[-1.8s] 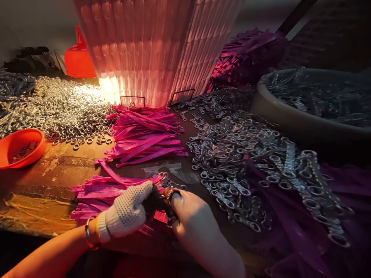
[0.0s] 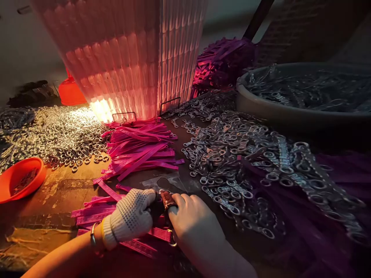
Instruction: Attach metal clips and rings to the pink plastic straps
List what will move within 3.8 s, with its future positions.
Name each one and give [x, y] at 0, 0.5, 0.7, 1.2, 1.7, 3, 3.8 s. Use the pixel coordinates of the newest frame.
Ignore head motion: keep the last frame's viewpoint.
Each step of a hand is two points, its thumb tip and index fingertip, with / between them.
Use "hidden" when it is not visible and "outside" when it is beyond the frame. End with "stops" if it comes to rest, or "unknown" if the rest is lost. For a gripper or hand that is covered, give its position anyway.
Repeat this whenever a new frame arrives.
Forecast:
pink plastic strap: [110, 192] [110, 193] [111, 194] [141, 205] hidden hidden hidden
pink plastic strap: hidden hidden hidden hidden [137, 164] [150, 163] [144, 145]
metal swivel clip: [166, 201] [165, 203] [163, 203] [181, 208] hidden hidden hidden
left hand: [156, 206]/[155, 214] [153, 211]/[155, 218] [152, 214]/[153, 224] [131, 201]/[126, 206] [122, 181]/[127, 177] [139, 179]/[144, 172] [134, 174]/[138, 176]
right hand: [176, 204]/[174, 215] [181, 221]/[164, 205] [180, 223]/[169, 217] [194, 224]/[185, 223] [217, 217]/[214, 224] [181, 168]/[176, 165] [172, 130]/[175, 130]

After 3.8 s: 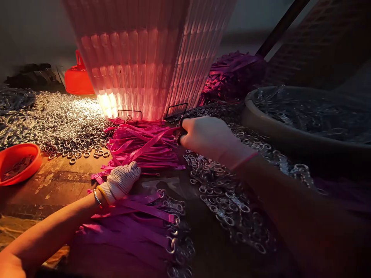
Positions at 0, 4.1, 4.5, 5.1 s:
handful of metal rings: hidden [75, 127] [84, 138] [100, 159]
left hand: [135, 173]/[138, 175] [73, 122]/[70, 120] unknown
right hand: [183, 134]/[185, 134] [169, 156]/[168, 152] [194, 159]/[196, 156] [195, 157]/[201, 157]

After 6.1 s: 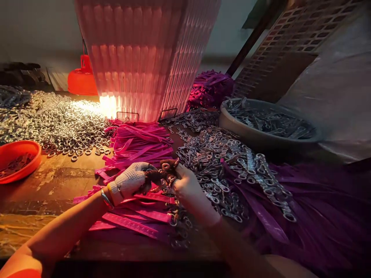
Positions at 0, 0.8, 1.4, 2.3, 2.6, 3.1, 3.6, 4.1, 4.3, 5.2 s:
pink plastic strap: hidden hidden hidden [118, 174] [117, 172] [125, 168] [129, 168] [130, 170] [161, 179] [160, 180]
handful of metal rings: [145, 184] [147, 186] [147, 168] hidden hidden [148, 186] [147, 186] [146, 187] [145, 187] [144, 195]
metal swivel clip: [162, 171] [162, 167] [164, 156] [168, 167] [168, 169] [169, 172] [165, 174] [166, 181] [182, 176] [179, 178]
left hand: [160, 175]/[159, 181] [163, 170]/[157, 186] [164, 157]/[159, 160] [156, 179]/[157, 181] [159, 182]/[158, 180] [163, 171]/[157, 185] [159, 181]/[156, 191] [159, 186]/[157, 194] [158, 171]/[159, 179] [155, 177]/[156, 181]
right hand: [163, 175]/[159, 166] [167, 181]/[160, 182] [165, 168]/[168, 171] [153, 208]/[152, 206] [172, 189]/[162, 177] [175, 190]/[168, 191] [175, 194]/[166, 190] [169, 200]/[166, 197] [191, 183]/[187, 183] [193, 174]/[190, 176]

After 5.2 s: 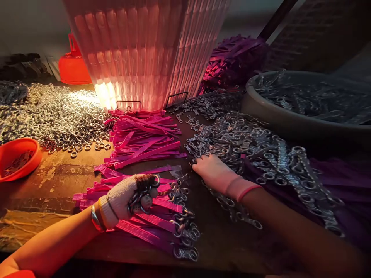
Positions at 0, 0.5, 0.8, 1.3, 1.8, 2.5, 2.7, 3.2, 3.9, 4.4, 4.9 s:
pink plastic strap: [151, 171] [151, 171] [152, 171] [154, 171] [156, 170] [150, 184] [150, 184] [152, 185] [158, 180] hidden hidden
handful of metal rings: [141, 199] [141, 201] [141, 196] [143, 190] [146, 188] [150, 184] [149, 184] [146, 184] [143, 183] [143, 177] [143, 178]
metal swivel clip: hidden [173, 172] [166, 175] [160, 178] [193, 160] [171, 176] [165, 176] [167, 178] [181, 173] hidden hidden
left hand: [153, 179]/[155, 183] [158, 182]/[160, 188] [159, 176]/[161, 183] [160, 176]/[155, 182] [159, 165]/[162, 164] [171, 174]/[163, 183] [163, 179]/[161, 184] [157, 183]/[159, 189] [160, 171]/[164, 177] [151, 162]/[153, 163] unknown
right hand: [202, 171]/[198, 173] [175, 175]/[167, 167] [164, 175]/[160, 167] [167, 188]/[166, 185] [197, 167]/[197, 169] [181, 186]/[173, 185] [174, 183]/[171, 189] [179, 189]/[171, 185] [185, 174]/[185, 173] [175, 184]/[160, 170] [156, 168]/[154, 162]

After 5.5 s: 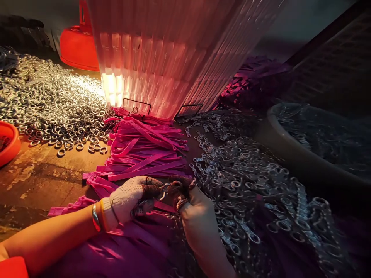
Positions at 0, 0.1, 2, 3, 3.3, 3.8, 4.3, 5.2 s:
handful of metal rings: [143, 207] [145, 203] [116, 165] [131, 182] [131, 183] [134, 200] hidden hidden
metal swivel clip: [170, 190] [170, 188] [129, 165] [160, 180] [155, 178] [157, 181] [158, 188] [197, 191]
left hand: [165, 191]/[168, 193] [164, 188]/[166, 190] [121, 144]/[123, 149] [137, 157]/[147, 166] [138, 164]/[150, 171] [154, 180]/[157, 185] [150, 191]/[151, 196] [160, 137]/[159, 138]
right hand: [171, 188]/[165, 179] [169, 187]/[164, 180] [126, 167]/[124, 155] [160, 175]/[159, 167] [158, 177]/[158, 168] [161, 186]/[155, 177] [165, 200]/[160, 197] [208, 207]/[192, 194]

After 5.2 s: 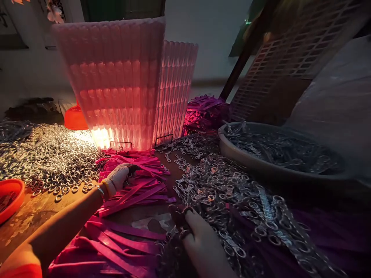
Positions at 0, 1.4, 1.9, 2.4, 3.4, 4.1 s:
pink plastic strap: [134, 168] [129, 215] [123, 247] outside outside [133, 263]
handful of metal rings: hidden [115, 223] [114, 227] hidden hidden [132, 247]
metal swivel clip: [174, 212] hidden [139, 250] [157, 241] [155, 256] [171, 237]
left hand: [139, 170]/[139, 171] [127, 201]/[123, 208] [130, 201]/[129, 209] [155, 241]/[147, 253] [139, 259]/[142, 273] [146, 215]/[156, 235]
right hand: [184, 227]/[171, 217] [140, 233]/[140, 244] [145, 257]/[135, 247] [168, 254]/[162, 257] [162, 273]/[159, 268] [202, 241]/[197, 243]

